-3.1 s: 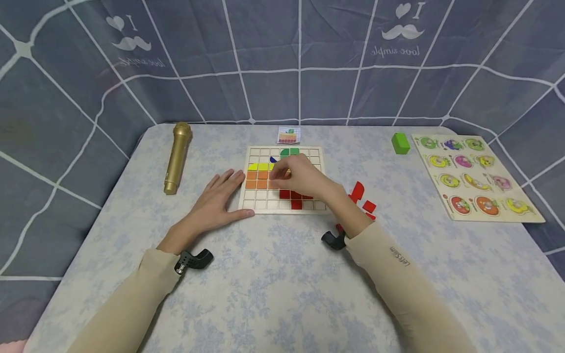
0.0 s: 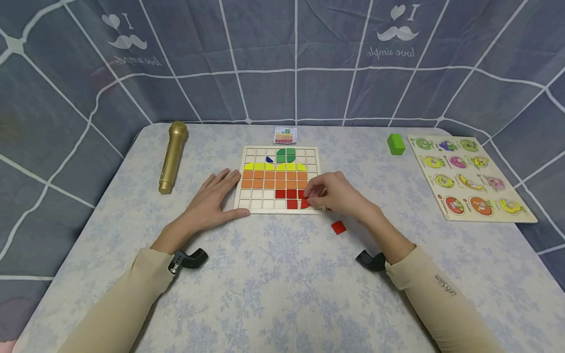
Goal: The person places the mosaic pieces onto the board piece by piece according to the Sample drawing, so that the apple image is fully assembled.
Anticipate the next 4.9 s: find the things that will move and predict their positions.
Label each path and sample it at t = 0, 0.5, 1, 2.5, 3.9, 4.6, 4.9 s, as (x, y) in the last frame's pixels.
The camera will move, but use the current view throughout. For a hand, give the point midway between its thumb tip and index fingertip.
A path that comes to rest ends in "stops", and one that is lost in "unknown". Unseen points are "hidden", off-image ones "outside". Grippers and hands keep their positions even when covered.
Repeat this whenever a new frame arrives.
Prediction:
red square tile: (332, 206) (332, 206) (332, 206) (292, 197) (269, 194) stops
right hand: (303, 201) (306, 198) (333, 194) (289, 202) (292, 188) (348, 192) (351, 195)

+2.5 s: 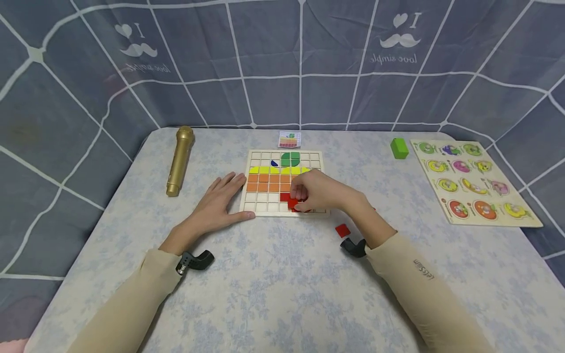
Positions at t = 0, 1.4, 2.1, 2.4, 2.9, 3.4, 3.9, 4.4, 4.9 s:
red square tile: (297, 200) (273, 197) stops
red square tile: hidden hidden (354, 196) (355, 195) (353, 190) (307, 188) (272, 191) (260, 197) (261, 197)
right hand: (293, 205) (296, 191) (352, 195) (355, 198) (350, 192) (304, 189) (268, 192) (258, 199) (281, 193)

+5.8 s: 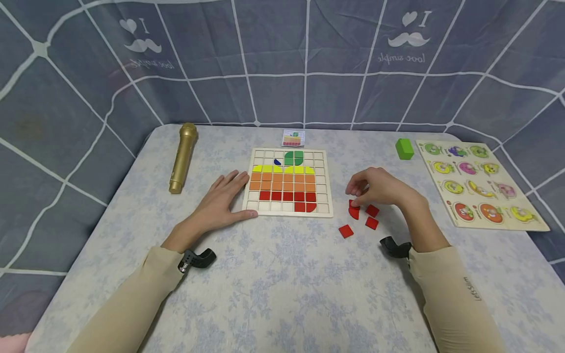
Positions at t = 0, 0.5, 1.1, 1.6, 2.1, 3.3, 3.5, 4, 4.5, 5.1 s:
red square tile: (353, 204) (354, 204) (345, 197) (302, 194) (264, 194) (253, 195) stops
right hand: (348, 200) (352, 203) (343, 198) (295, 197) (262, 197) (270, 193) (292, 193) (337, 198) (350, 213) (346, 208)

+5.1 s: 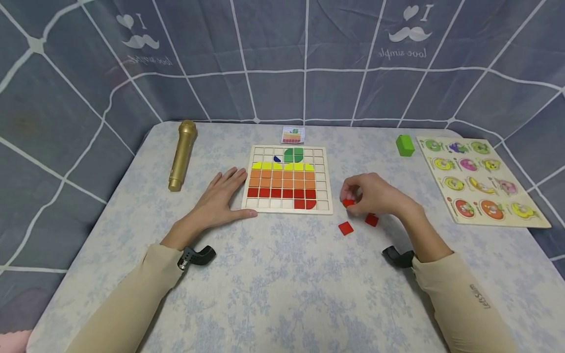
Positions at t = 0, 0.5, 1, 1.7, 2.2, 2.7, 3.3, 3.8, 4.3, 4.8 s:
red quarter-circle tile: (349, 202) (311, 196) (270, 199) (252, 200) stops
red square tile: (373, 208) (373, 208) (373, 208) (373, 208) (373, 208) (373, 208) (373, 208) (372, 208) (369, 207) (352, 197)
right hand: (346, 205) (307, 200) (265, 202) (246, 204) (250, 197) (296, 192) (364, 198) (371, 208) (369, 210) (351, 202)

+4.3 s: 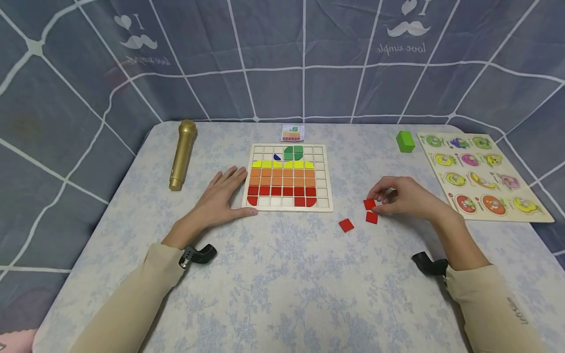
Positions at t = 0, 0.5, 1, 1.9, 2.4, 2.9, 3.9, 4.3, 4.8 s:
red square tile: (369, 204) (351, 194) (305, 197) (287, 201) stops
red square tile: (372, 218) (372, 218) (372, 218) (372, 218) (372, 218) (372, 218) (370, 217) (365, 213) (331, 204)
right hand: (369, 207) (351, 199) (304, 201) (287, 201) (321, 196) (349, 206) (368, 221) (365, 217) (331, 206)

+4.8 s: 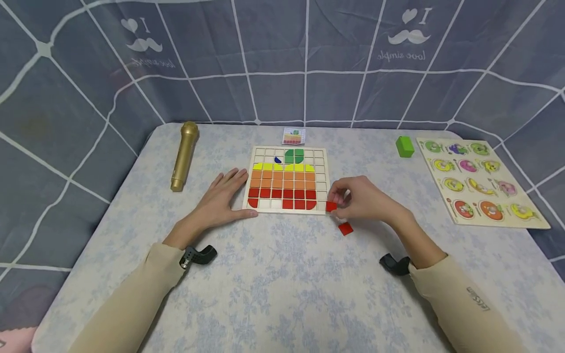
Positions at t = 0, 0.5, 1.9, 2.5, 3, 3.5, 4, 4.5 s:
red square tile: (331, 207) (295, 203) (276, 204) stops
red square tile: (345, 228) (345, 228) (345, 228) (345, 228) (345, 228) (342, 226) (319, 214) (282, 201)
right hand: (331, 208) (292, 204) (308, 201) (337, 221) (344, 229) (344, 227) (320, 215) (280, 202)

